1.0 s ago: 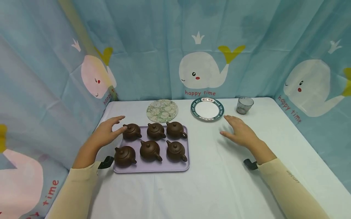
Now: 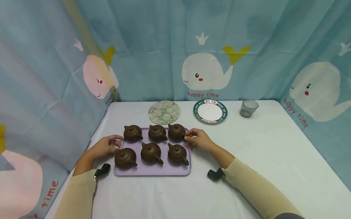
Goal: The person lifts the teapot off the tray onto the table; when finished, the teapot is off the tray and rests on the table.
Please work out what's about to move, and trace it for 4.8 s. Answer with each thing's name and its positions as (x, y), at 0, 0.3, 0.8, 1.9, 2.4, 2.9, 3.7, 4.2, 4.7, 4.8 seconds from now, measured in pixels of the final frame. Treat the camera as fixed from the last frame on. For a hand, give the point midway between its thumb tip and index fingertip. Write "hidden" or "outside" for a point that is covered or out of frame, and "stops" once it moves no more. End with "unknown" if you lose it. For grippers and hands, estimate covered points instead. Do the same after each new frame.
brown clay teapot: (177, 132) (176, 132) (177, 132) (197, 128) (205, 128) stops
right hand: (182, 138) (182, 138) (182, 139) (205, 133) (213, 134) (211, 136) (208, 136) (189, 156) (182, 163) (182, 163)

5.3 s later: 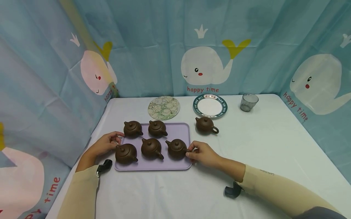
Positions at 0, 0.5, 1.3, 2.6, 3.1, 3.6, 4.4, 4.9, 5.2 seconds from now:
brown clay teapot: (177, 148) (181, 145) (212, 122) (230, 121) stops
right hand: (184, 155) (189, 152) (221, 130) (238, 127) (238, 128) (238, 129) (238, 122) (207, 124) (186, 133)

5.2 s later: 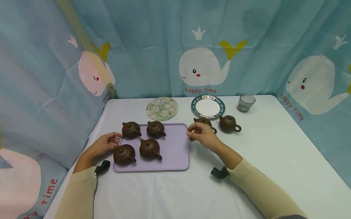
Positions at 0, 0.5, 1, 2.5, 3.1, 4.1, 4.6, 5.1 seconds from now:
brown clay teapot: (150, 148) (150, 148) (149, 148) (156, 145) (179, 133) (230, 114) (251, 113) (257, 118)
right hand: (185, 133) (163, 149) (155, 158) (162, 154) (187, 141) (240, 120) (262, 120) (268, 126)

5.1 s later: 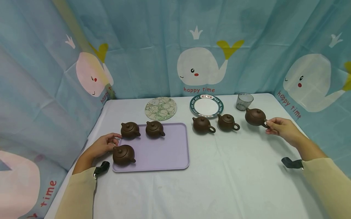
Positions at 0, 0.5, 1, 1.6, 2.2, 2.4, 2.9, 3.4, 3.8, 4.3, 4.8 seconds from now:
right hand: (266, 125) (264, 128) (263, 129) (263, 126) (255, 115) (238, 113) (192, 116) (162, 128) (158, 132) stops

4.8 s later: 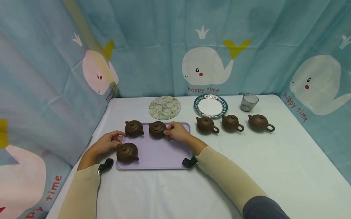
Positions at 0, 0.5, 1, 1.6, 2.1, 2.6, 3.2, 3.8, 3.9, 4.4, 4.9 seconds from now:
brown clay teapot: (157, 130) (161, 127) (172, 132) (189, 140) (202, 146) (207, 151) stops
right hand: (162, 132) (167, 131) (180, 136) (197, 146) (210, 153) (215, 158) (216, 158) (207, 144) (200, 143) (159, 150) (135, 159)

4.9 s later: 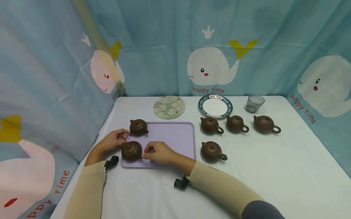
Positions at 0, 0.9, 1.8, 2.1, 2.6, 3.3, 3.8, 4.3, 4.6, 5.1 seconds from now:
brown clay teapot: (132, 151) (131, 153) (146, 149) (160, 144) (180, 142) (211, 136) (230, 139) (238, 148) (239, 149) (241, 150)
right hand: (139, 157) (136, 156) (153, 151) (168, 147) (189, 145) (222, 142) (241, 146) (249, 154) (250, 155) (251, 156)

